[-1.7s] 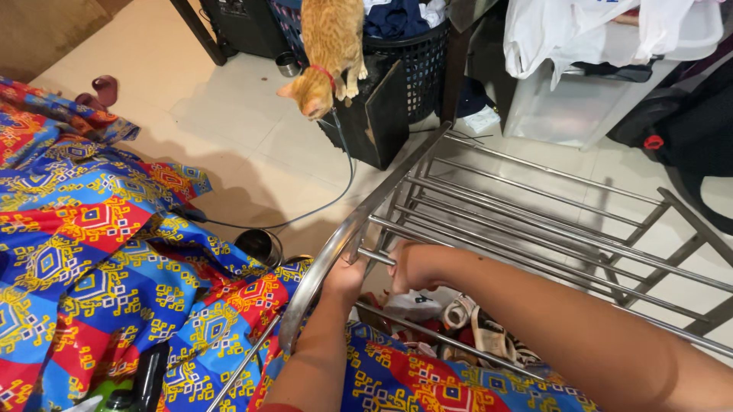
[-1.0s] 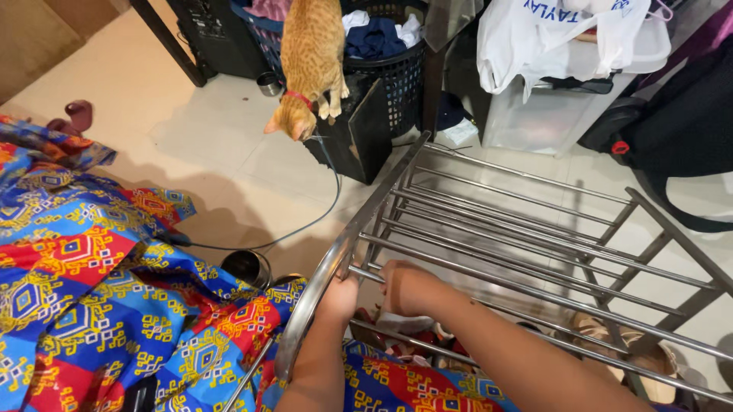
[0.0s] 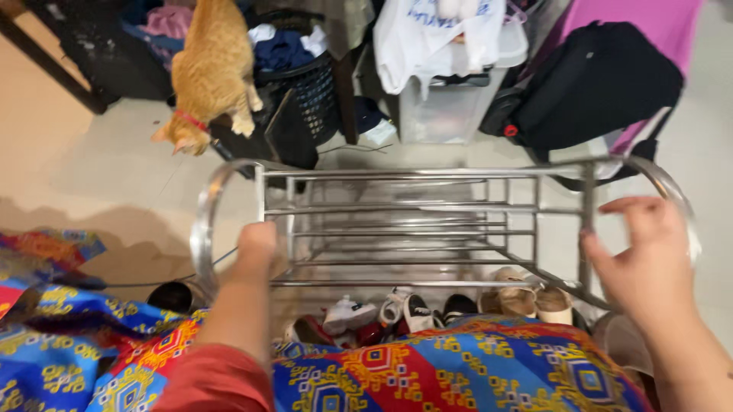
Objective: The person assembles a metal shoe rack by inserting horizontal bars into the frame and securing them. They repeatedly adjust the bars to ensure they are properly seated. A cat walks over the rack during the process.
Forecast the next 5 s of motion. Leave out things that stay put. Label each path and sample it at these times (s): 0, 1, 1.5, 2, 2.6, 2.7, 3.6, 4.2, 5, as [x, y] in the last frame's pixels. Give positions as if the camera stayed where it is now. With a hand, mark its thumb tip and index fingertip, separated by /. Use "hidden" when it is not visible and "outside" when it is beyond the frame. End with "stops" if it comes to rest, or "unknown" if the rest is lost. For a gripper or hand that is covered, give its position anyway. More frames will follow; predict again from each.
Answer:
metal shoe rack: [418, 223] [397, 216] [405, 203] [406, 200] [406, 205] [405, 206] [419, 203] [410, 208] [407, 214]
steel rack bar: [424, 235] [424, 235] [418, 218] [417, 220] [415, 223] [418, 224] [436, 222] [442, 233] [440, 239]
left hand: [268, 228]/[267, 240] [470, 229]/[443, 191] [501, 234]/[489, 231] [500, 227]/[488, 225] [500, 228]/[488, 228] [500, 231]/[490, 229] [549, 219]/[534, 228] [563, 225]/[544, 221] [550, 239]/[524, 228]
right hand: [575, 237]/[589, 214] [597, 177]/[593, 202] [618, 170]/[584, 204] [621, 166]/[586, 204] [619, 164]/[586, 202] [619, 164]/[586, 201] [647, 166]/[596, 206] [653, 166]/[609, 196] [651, 167]/[613, 188]

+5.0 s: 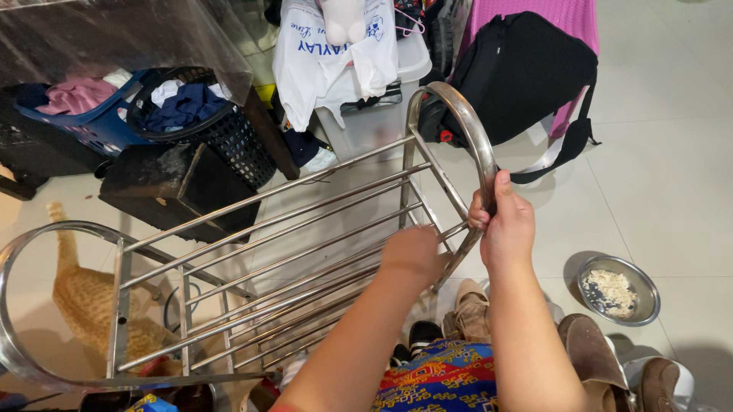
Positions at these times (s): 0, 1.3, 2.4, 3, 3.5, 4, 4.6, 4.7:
metal shoe rack: [292, 263] [273, 257] [284, 268] [292, 265] [290, 264] [294, 264] [300, 257] [313, 275]
steel rack bar: [294, 298] [292, 298] [284, 304] [297, 294] [297, 292] [299, 297] [307, 289] [315, 297]
left hand: [452, 254]/[429, 247] [365, 187]/[345, 205] [365, 181]/[352, 212] [391, 261]/[360, 275] [400, 266]/[362, 275] [405, 270]/[367, 281] [348, 299]/[325, 282] [290, 321]/[267, 308]
right hand: [511, 173]/[486, 197] [447, 210]/[432, 225] [447, 199]/[451, 242] [449, 211]/[436, 238] [446, 237]/[438, 245] [442, 235]/[433, 245] [421, 234]/[423, 242] [410, 239]/[409, 243]

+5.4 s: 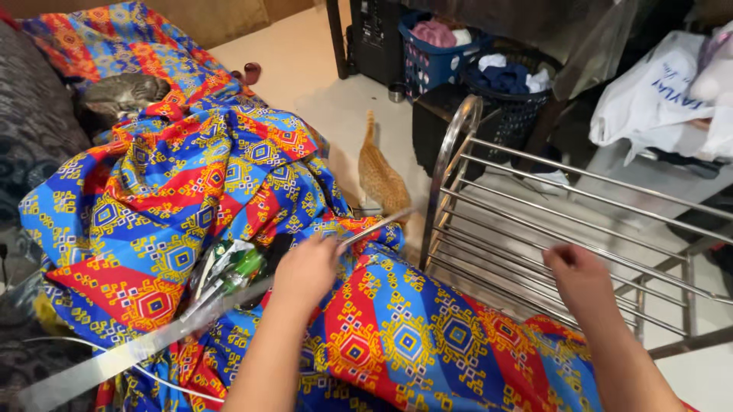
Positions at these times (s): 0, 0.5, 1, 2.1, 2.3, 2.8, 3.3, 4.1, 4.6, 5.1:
metal shoe rack: [567, 240] [567, 240] [567, 240] [587, 220] [585, 217] [589, 213] [591, 207] [588, 219] [588, 219] [564, 220]
steel rack bar: [326, 251] [411, 231] [621, 204] [600, 214] [600, 220] [606, 229] [649, 222] [582, 260] [384, 321] [447, 270]
left hand: [341, 250]/[333, 252] [493, 242]/[487, 228] [461, 187]/[449, 171] [461, 118]/[444, 139] [460, 118]/[443, 139] [459, 119]/[442, 140] [458, 118]/[440, 139] [305, 189]/[289, 194] [304, 185]/[290, 187] [476, 119]/[452, 113]
right hand: [549, 250]/[551, 253] [555, 255]/[567, 236] outside [706, 259]/[720, 252] [708, 260]/[723, 257] [706, 261]/[720, 255] [723, 254]/outside [540, 241]/[553, 251] [446, 257]/[454, 239] outside

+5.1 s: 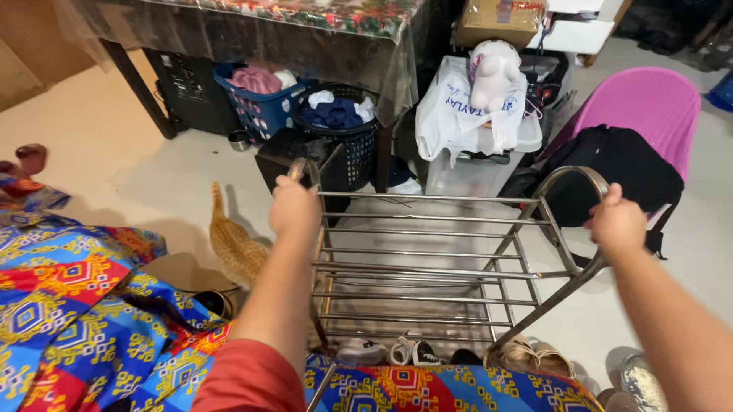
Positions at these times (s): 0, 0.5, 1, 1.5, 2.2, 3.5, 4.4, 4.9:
metal shoe rack: [426, 257] [425, 254] [420, 249] [424, 245] [428, 247] [439, 277] [439, 277] [430, 260]
steel rack bar: [322, 388] [322, 388] [322, 388] [322, 388] [322, 388] hidden [484, 207] [489, 228]
left hand: [311, 185]/[284, 185] [299, 190]/[285, 202] [303, 188]/[295, 211] [299, 183]/[288, 202] [325, 183]/[314, 201] [322, 347]/[311, 347] [331, 133]/[343, 156] [297, 173]/[270, 181]
right hand: [613, 189]/[617, 206] [619, 187]/[608, 213] [593, 186]/[603, 219] [586, 187]/[596, 221] [613, 188]/[621, 222] [416, 314]/[438, 286] [435, 201]/[451, 201] [431, 237]/[460, 241]

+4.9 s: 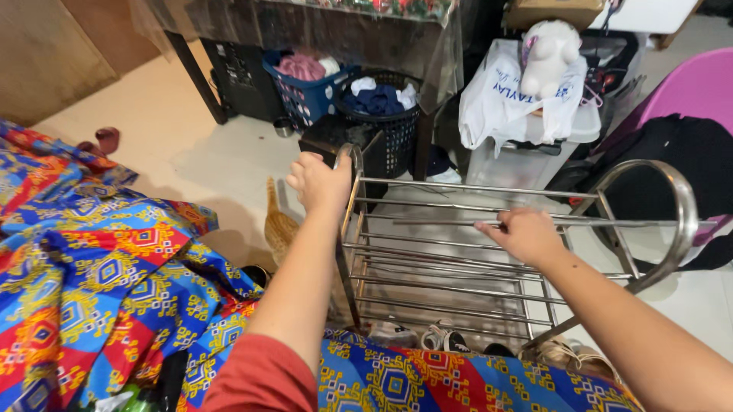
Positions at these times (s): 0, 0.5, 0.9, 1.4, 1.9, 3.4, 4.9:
metal shoe rack: [475, 252] [481, 244] [481, 241] [483, 240] [484, 242] [483, 248] [462, 242]
steel rack bar: [544, 223] [497, 240] [496, 241] [497, 243] [498, 240] [497, 238] [474, 236]
left hand: [347, 156]/[321, 163] [342, 178]/[338, 188] [341, 179]/[338, 188] [340, 181]/[338, 188] [340, 182]/[337, 187] [340, 185]/[338, 189] [529, 223]/[507, 185]
right hand: [478, 228]/[509, 235] [423, 235]/[449, 243] [420, 235]/[447, 246] [421, 235]/[448, 245] [424, 233]/[449, 242] [418, 232]/[441, 241] [677, 265]/[709, 276]

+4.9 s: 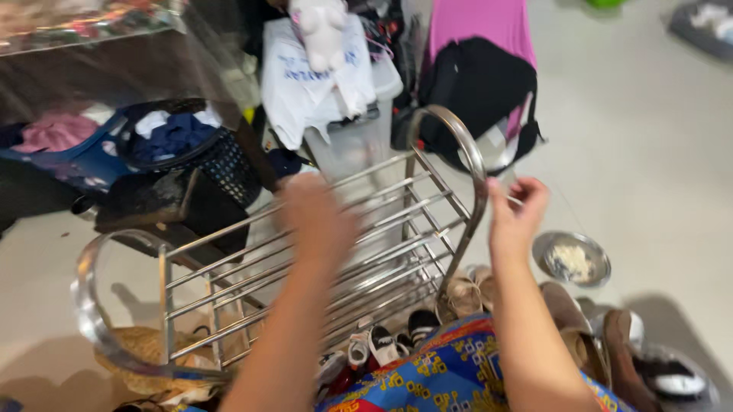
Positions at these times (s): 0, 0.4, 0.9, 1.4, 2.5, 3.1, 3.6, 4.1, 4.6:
metal shoe rack: [304, 269] [320, 258] [320, 255] [319, 256] [309, 256] [261, 254] [252, 251] [258, 252] [272, 243]
steel rack bar: [315, 252] [299, 260] [294, 255] [296, 261] [295, 275] [288, 275] [284, 274] [283, 276] [293, 263]
left hand: [357, 211]/[316, 184] [452, 183]/[443, 182] [452, 182]/[447, 190] [452, 173]/[444, 197] [450, 174]/[445, 193] [461, 186]/[456, 202] [459, 193]/[449, 207] [441, 183]/[436, 190] [435, 183]/[433, 192]
right hand: [490, 182]/[516, 178] [496, 172]/[471, 202] [509, 170]/[478, 205] [511, 170]/[482, 206] [508, 155]/[476, 192] [425, 93]/[456, 116] stops

